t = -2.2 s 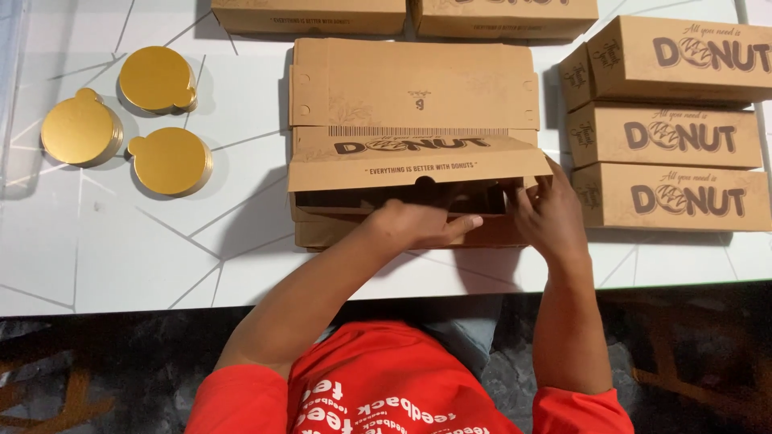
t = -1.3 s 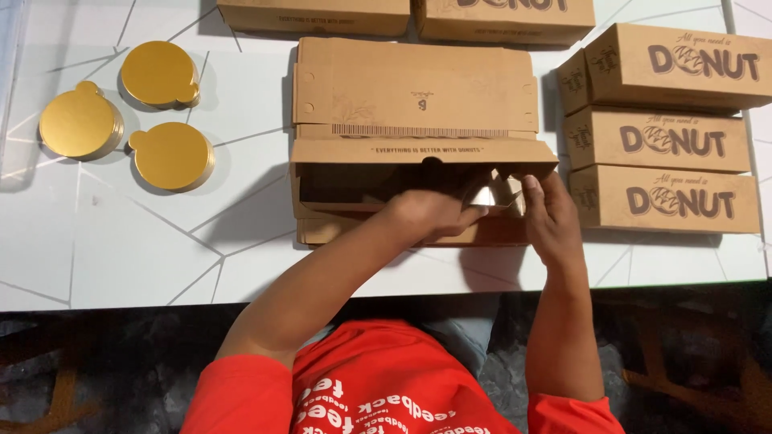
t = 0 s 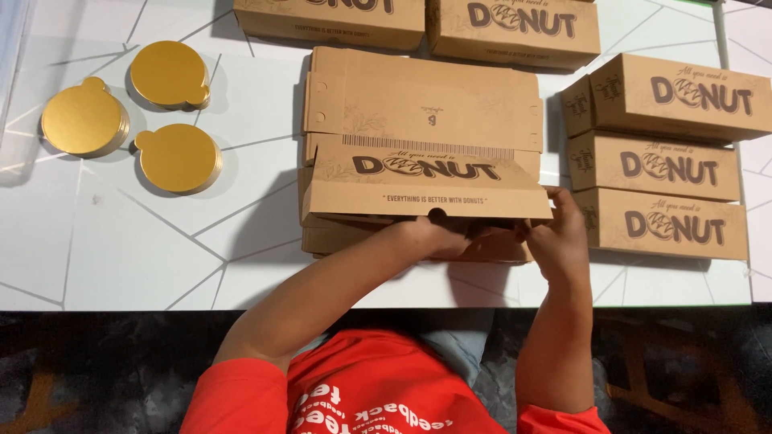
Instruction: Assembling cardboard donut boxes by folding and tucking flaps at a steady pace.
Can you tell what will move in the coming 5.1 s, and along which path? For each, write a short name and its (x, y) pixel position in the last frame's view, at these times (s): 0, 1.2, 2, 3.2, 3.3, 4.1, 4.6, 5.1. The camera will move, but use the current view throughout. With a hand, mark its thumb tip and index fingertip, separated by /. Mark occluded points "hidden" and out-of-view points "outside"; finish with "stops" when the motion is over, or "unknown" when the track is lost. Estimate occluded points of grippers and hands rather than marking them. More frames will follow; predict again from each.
brown cardboard donut box: (425, 193) (421, 194) (428, 188) (426, 192) (427, 193) (429, 187) (421, 163) (422, 146)
left hand: (433, 220)/(452, 218) (461, 190)/(474, 198) (495, 194)/(502, 201) (429, 191)/(440, 194) (422, 193)/(434, 195) (490, 206)/(492, 193) (468, 197)/(469, 192) (509, 182)/(484, 198)
right hand: (518, 223)/(528, 194) (518, 217)/(525, 200) (513, 200)/(521, 188) (515, 218)/(521, 216) (519, 220)/(523, 219) (526, 191)/(540, 141) (538, 119)/(521, 135) (522, 90)/(514, 104)

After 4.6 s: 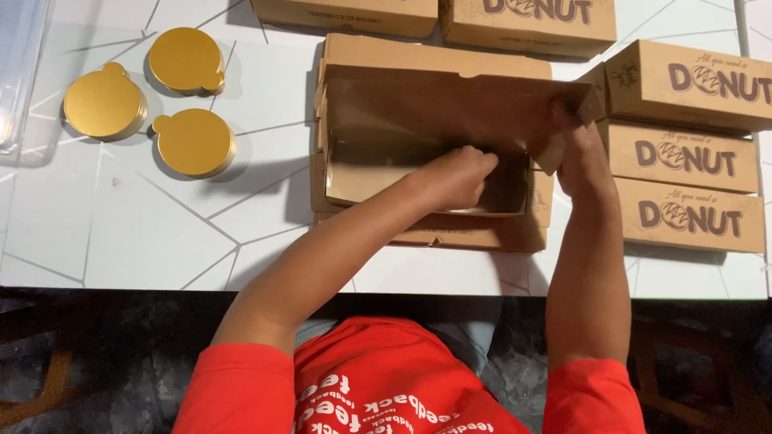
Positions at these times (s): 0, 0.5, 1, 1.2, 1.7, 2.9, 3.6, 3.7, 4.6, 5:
brown cardboard donut box: (437, 147) (438, 130) (439, 147) (436, 150) (437, 159) (437, 153) (437, 150) (437, 149) (437, 164) (439, 166)
left hand: (483, 183)/(484, 178) (525, 167)/(499, 184) (506, 174)/(508, 187) (518, 177)/(505, 174) (525, 181)/(509, 162) (522, 177)/(506, 182) (513, 177)/(500, 188) (513, 176)/(498, 186) (455, 191)/(441, 200) (344, 140)/(332, 138)
right hand: (558, 101)/(539, 119) (542, 71)/(533, 87) (556, 139)/(548, 139) (536, 158)/(532, 170) (536, 165)/(529, 179) (538, 166)/(528, 162) (540, 175)/(526, 166) (540, 174)/(530, 170) (544, 182)/(541, 193) (546, 183)/(547, 192)

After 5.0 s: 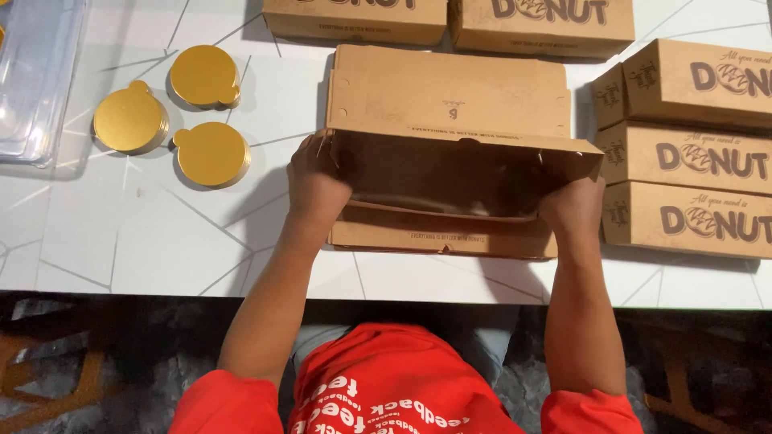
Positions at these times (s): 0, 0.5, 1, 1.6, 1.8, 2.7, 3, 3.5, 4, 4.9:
left hand: (350, 152)/(338, 150) (332, 166)/(331, 158) (340, 176)/(335, 168) (342, 170)/(335, 169) (344, 172)/(335, 173) (348, 181)/(343, 178) (348, 185)/(344, 177) (342, 181)/(341, 143) (345, 182)/(336, 128) (341, 181)/(336, 128)
right hand: (558, 189)/(559, 198) (555, 191)/(558, 198) (546, 189)/(553, 195) (537, 186)/(537, 197) (543, 190)/(541, 181) (538, 206)/(533, 189) (540, 204)/(536, 186) (546, 193)/(552, 207) (543, 185)/(545, 198) (548, 189)/(535, 183)

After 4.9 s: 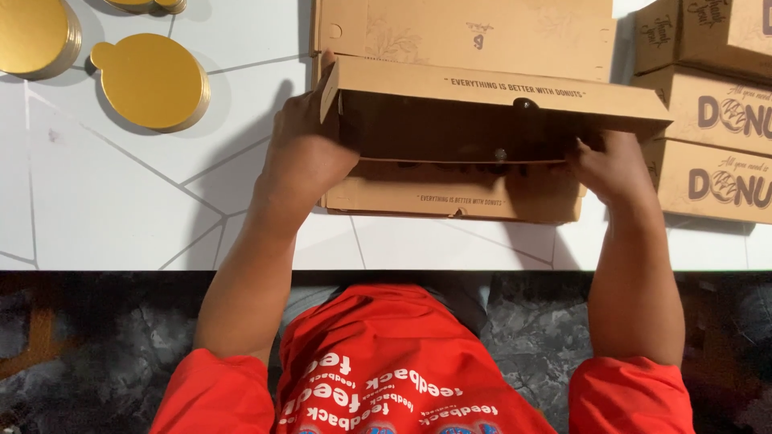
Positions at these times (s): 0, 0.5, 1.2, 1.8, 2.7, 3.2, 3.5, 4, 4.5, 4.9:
brown cardboard donut box: (478, 115) (475, 116) (464, 117) (473, 110) (464, 112) (464, 113) (461, 112) (461, 115) (474, 124) (466, 129)
left hand: (336, 126)/(329, 52) (344, 117)/(325, 52) (355, 112)/(331, 93) (336, 109)/(319, 116) (334, 106)/(329, 47) (338, 96)/(331, 67) (343, 108)/(338, 42) (332, 108)/(352, 45) (369, 91)/(366, 58) (317, 166)/(325, 38)
right hand: (577, 144)/(561, 135) (570, 139)/(567, 153) (560, 144)/(556, 134) (567, 129)/(563, 108) (582, 132)/(578, 103) (579, 131)/(570, 124) (557, 141)/(558, 141) (559, 134)/(557, 134) (573, 155)/(600, 84) (603, 186)/(611, 96)

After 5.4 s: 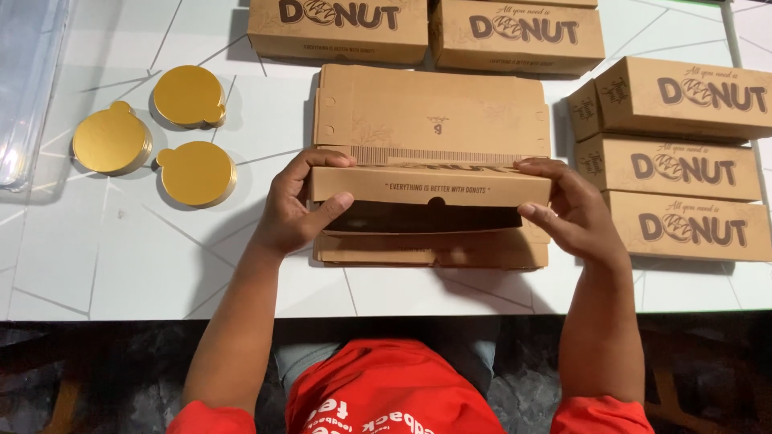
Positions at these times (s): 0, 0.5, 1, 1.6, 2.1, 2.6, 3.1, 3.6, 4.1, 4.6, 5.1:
left hand: (350, 197)/(345, 165) (368, 194)/(361, 179) (368, 189)/(360, 180) (368, 191)/(356, 187) (370, 188)/(359, 184) (371, 192)/(360, 186) (366, 193)/(361, 182) (409, 209)/(420, 177) (479, 208)/(479, 163) (467, 224)/(484, 155) (503, 205)/(524, 174)
right hand: (524, 210)/(521, 169) (452, 207)/(452, 174) (443, 201)/(443, 176) (414, 207)/(399, 175) (471, 210)/(451, 167) (473, 217)/(452, 169) (509, 233)/(515, 154) (514, 203)/(511, 160) (518, 196)/(522, 153) (536, 203)/(549, 187) (538, 207)/(547, 203)

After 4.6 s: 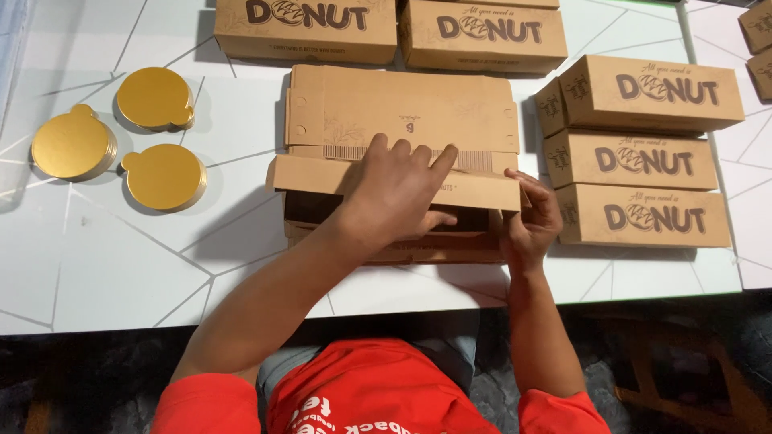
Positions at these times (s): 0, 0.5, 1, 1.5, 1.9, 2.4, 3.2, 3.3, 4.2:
brown cardboard donut box: (393, 195) (394, 189) (386, 194) (384, 190) (382, 190) (377, 186) (377, 183) (378, 182) (400, 189)
left hand: (440, 218)/(454, 149) (474, 197)/(492, 166) (497, 201)/(502, 175) (495, 189)/(501, 177) (493, 189)/(498, 181) (488, 194)/(499, 181) (483, 194)/(501, 178) (482, 194)/(499, 178) (425, 165)/(452, 137)
right hand: (506, 195)/(518, 179) (509, 199)/(518, 195) (507, 201)/(510, 197) (503, 200)/(505, 199) (502, 200)/(502, 202) (492, 212)/(496, 209) (484, 222)/(493, 215) (479, 218)/(490, 212) (506, 202)/(533, 163)

